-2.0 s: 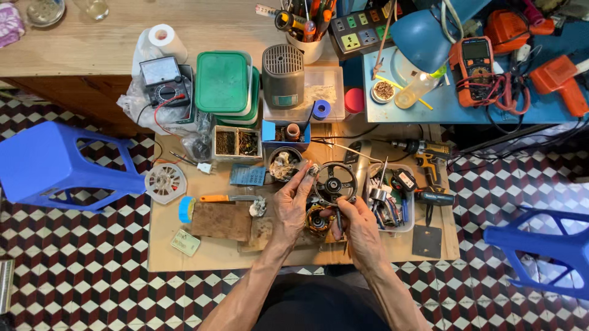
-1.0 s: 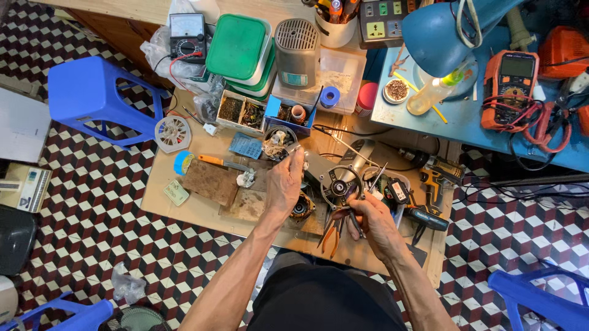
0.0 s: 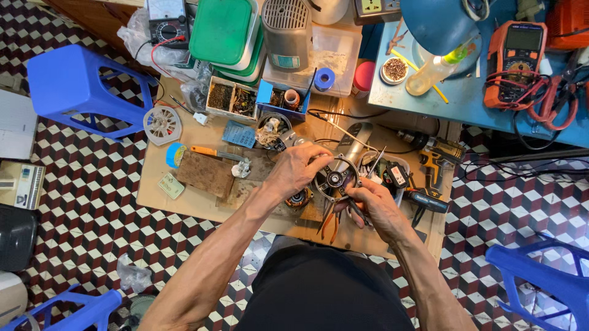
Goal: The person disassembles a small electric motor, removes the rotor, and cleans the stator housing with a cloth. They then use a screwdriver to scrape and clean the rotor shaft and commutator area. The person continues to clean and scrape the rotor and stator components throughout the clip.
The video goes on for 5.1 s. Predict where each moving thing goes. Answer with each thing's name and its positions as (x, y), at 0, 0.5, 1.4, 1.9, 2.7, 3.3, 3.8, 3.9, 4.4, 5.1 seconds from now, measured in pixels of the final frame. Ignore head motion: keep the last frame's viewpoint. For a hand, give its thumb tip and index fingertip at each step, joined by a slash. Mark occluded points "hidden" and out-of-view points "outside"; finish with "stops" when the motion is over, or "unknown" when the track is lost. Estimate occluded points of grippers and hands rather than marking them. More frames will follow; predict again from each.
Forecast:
round metal motor end cover with shaft: (336, 178) (336, 177) (321, 190) (317, 199) (367, 213) (375, 249) (389, 235) (390, 233) (374, 203) (381, 222)
small stained white cloth wad: hidden hidden (300, 202) (299, 209) (329, 197) (345, 168) (355, 149) (341, 155) (287, 192) hidden
left hand: (330, 159)/(329, 158) (287, 161)/(299, 167) (320, 198)/(315, 184) (315, 204)/(311, 194) (348, 197)/(347, 189) (392, 155)/(388, 153) (372, 159)/(368, 156) (359, 163)/(356, 159) (305, 191)/(304, 186) (392, 152)/(387, 149)
right hand: (352, 189)/(344, 191) (349, 189)/(342, 193) (333, 202)/(327, 204) (328, 211)/(324, 214) (374, 231)/(368, 232) (374, 263)/(367, 262) (388, 250)/(381, 248) (388, 248)/(382, 246) (374, 217)/(371, 218) (379, 237)/(374, 237)

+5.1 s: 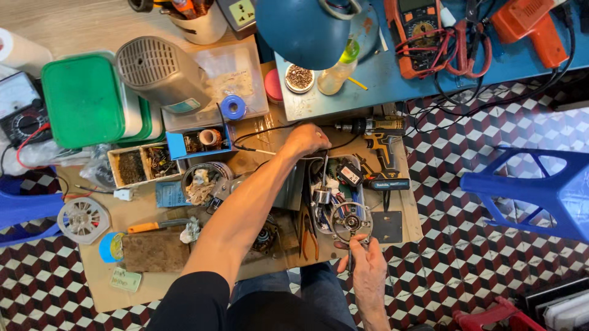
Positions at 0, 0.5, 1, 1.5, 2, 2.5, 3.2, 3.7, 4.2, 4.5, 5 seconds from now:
round metal motor end cover with shaft: (352, 222) (351, 216) (359, 221) (367, 227) (371, 225) (373, 229) (369, 220) (315, 199) (290, 194) (292, 185) (282, 173)
small stained white cloth wad: hidden hidden hidden hidden hidden (320, 176) (305, 183) (268, 210) (283, 217) (297, 202) (298, 187)
left hand: (335, 144)/(330, 142) (339, 156)/(334, 159) (335, 165)/(327, 164) (332, 182)/(324, 177) (331, 183)/(324, 180) (336, 181)/(328, 175) (318, 181)/(312, 185) (275, 215)/(273, 203) (283, 219)/(283, 208) (297, 211)/(293, 200) (259, 202)/(243, 172)
right hand: (355, 240)/(351, 239) (354, 234)/(348, 231) (360, 238)/(354, 235) (367, 244)/(361, 240) (373, 243)/(366, 239) (374, 246)/(366, 242) (374, 240)/(365, 236) (328, 213)/(322, 217) (304, 210)/(298, 214) (318, 195)/(306, 209) (297, 187)/(295, 189)

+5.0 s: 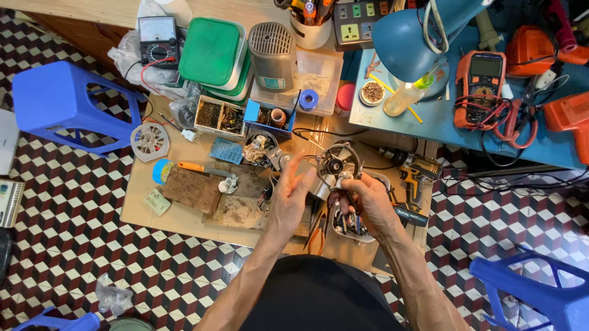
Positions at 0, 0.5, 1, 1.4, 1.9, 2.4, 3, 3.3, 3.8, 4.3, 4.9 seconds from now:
round metal motor end cover with shaft: (336, 166) (320, 176) (319, 176) (314, 179) (319, 189) (314, 193) (301, 196) (302, 196) (297, 199) (275, 207) (280, 217)
small stained white cloth wad: (344, 182) (334, 178) (333, 185) (343, 182) (331, 169) (330, 175) (368, 204) (363, 206) (374, 180) (378, 158) (368, 231)
left hand: (316, 175)/(307, 153) (304, 159)/(320, 163) (298, 164)/(319, 165) (288, 167)/(312, 165) (293, 171)/(323, 173) (285, 174)/(314, 169) (267, 179)/(302, 182) (270, 178)/(306, 182) (262, 182)/(299, 185) (240, 193)/(276, 191) (251, 204)/(281, 204)
right hand: (345, 181)/(341, 183) (334, 186)/(344, 170) (345, 189)/(348, 181) (345, 189)/(349, 182) (336, 169)/(328, 164) (332, 177)/(326, 175) (374, 205)/(368, 199) (364, 207)/(359, 204) (378, 183)/(378, 176) (384, 156)/(386, 151) (372, 231)/(372, 225)

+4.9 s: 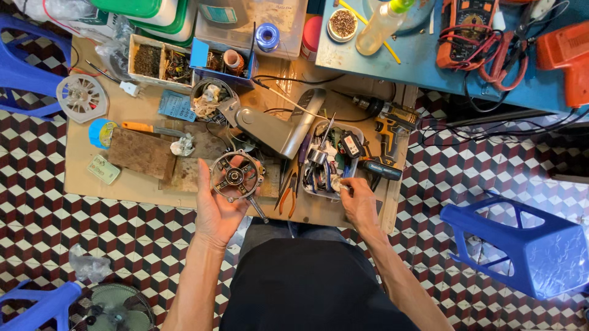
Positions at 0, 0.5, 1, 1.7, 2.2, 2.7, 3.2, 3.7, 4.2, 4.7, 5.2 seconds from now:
round metal motor end cover with shaft: (235, 176) (222, 185) (206, 191) (198, 199) (196, 164) (222, 130) (238, 110) (266, 89) (289, 73) (298, 60) (300, 64)
thin metal scraping tool: (283, 187) (283, 187) (283, 187) (283, 187) (283, 187) (283, 187) (283, 187) (289, 185) (316, 178) (319, 119) (311, 105)
left hand: (198, 162)/(236, 161) (184, 170)/(229, 172) (164, 181)/(215, 178) (157, 190)/(203, 183) (166, 139)/(203, 148) (198, 101)/(232, 119) (216, 78)/(249, 98) (249, 57)/(275, 80) (280, 47)/(294, 68) (287, 37)/(296, 50) (295, 39)/(296, 61)
right hand: (343, 185)/(343, 179) (333, 177)/(335, 174) (311, 188)/(309, 176) (275, 176)/(281, 181) (283, 175)/(288, 179) (286, 184)/(290, 191) (282, 182)/(285, 187) (282, 192)/(288, 192) (319, 174)/(314, 169) (315, 119)/(320, 108) (311, 108)/(319, 95)

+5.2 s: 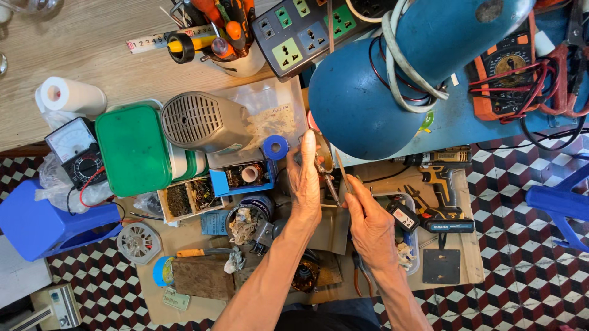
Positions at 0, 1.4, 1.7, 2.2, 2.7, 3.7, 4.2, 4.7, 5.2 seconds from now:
round metal motor end cover with shaft: (319, 154) (316, 153) (316, 154) (318, 159) (320, 165) (322, 172) (328, 175) (324, 173) (321, 166)
left hand: (307, 140)/(313, 145) (323, 138)/(315, 143) (328, 145)/(314, 146) (330, 156)/(317, 150) (333, 169)/(315, 154) (332, 179)/(312, 155) (342, 187)/(318, 158) (336, 172)/(319, 158) (330, 161)/(319, 154)

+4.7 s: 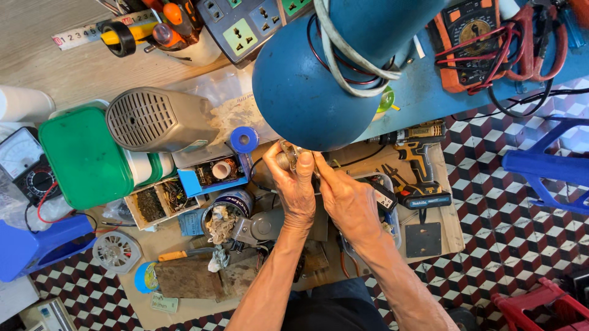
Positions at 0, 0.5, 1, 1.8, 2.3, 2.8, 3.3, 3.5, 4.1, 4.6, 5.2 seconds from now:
round metal motor end cover with shaft: (293, 157) (289, 151) (289, 148) (288, 147) (289, 145) (289, 145) (293, 150) (297, 152) (292, 155) (286, 149) (288, 147)
left hand: (304, 155)/(287, 142) (296, 145)/(287, 138) (297, 141)/(288, 136) (298, 140)/(287, 134) (298, 137)/(289, 134) (297, 136)/(287, 132) (305, 145)/(288, 135) (313, 153)/(292, 139) (302, 152)/(290, 140) (289, 140)/(286, 136) (291, 138)/(287, 133)
right hand: (323, 179)/(317, 152) (327, 183)/(320, 155) (335, 184)/(325, 157) (325, 173)/(318, 152) (329, 184)/(322, 159) (326, 185)/(319, 158) (326, 184)/(319, 158) (328, 186)/(322, 160) (330, 191)/(325, 161) (335, 181)/(325, 156) (333, 178)/(324, 154)

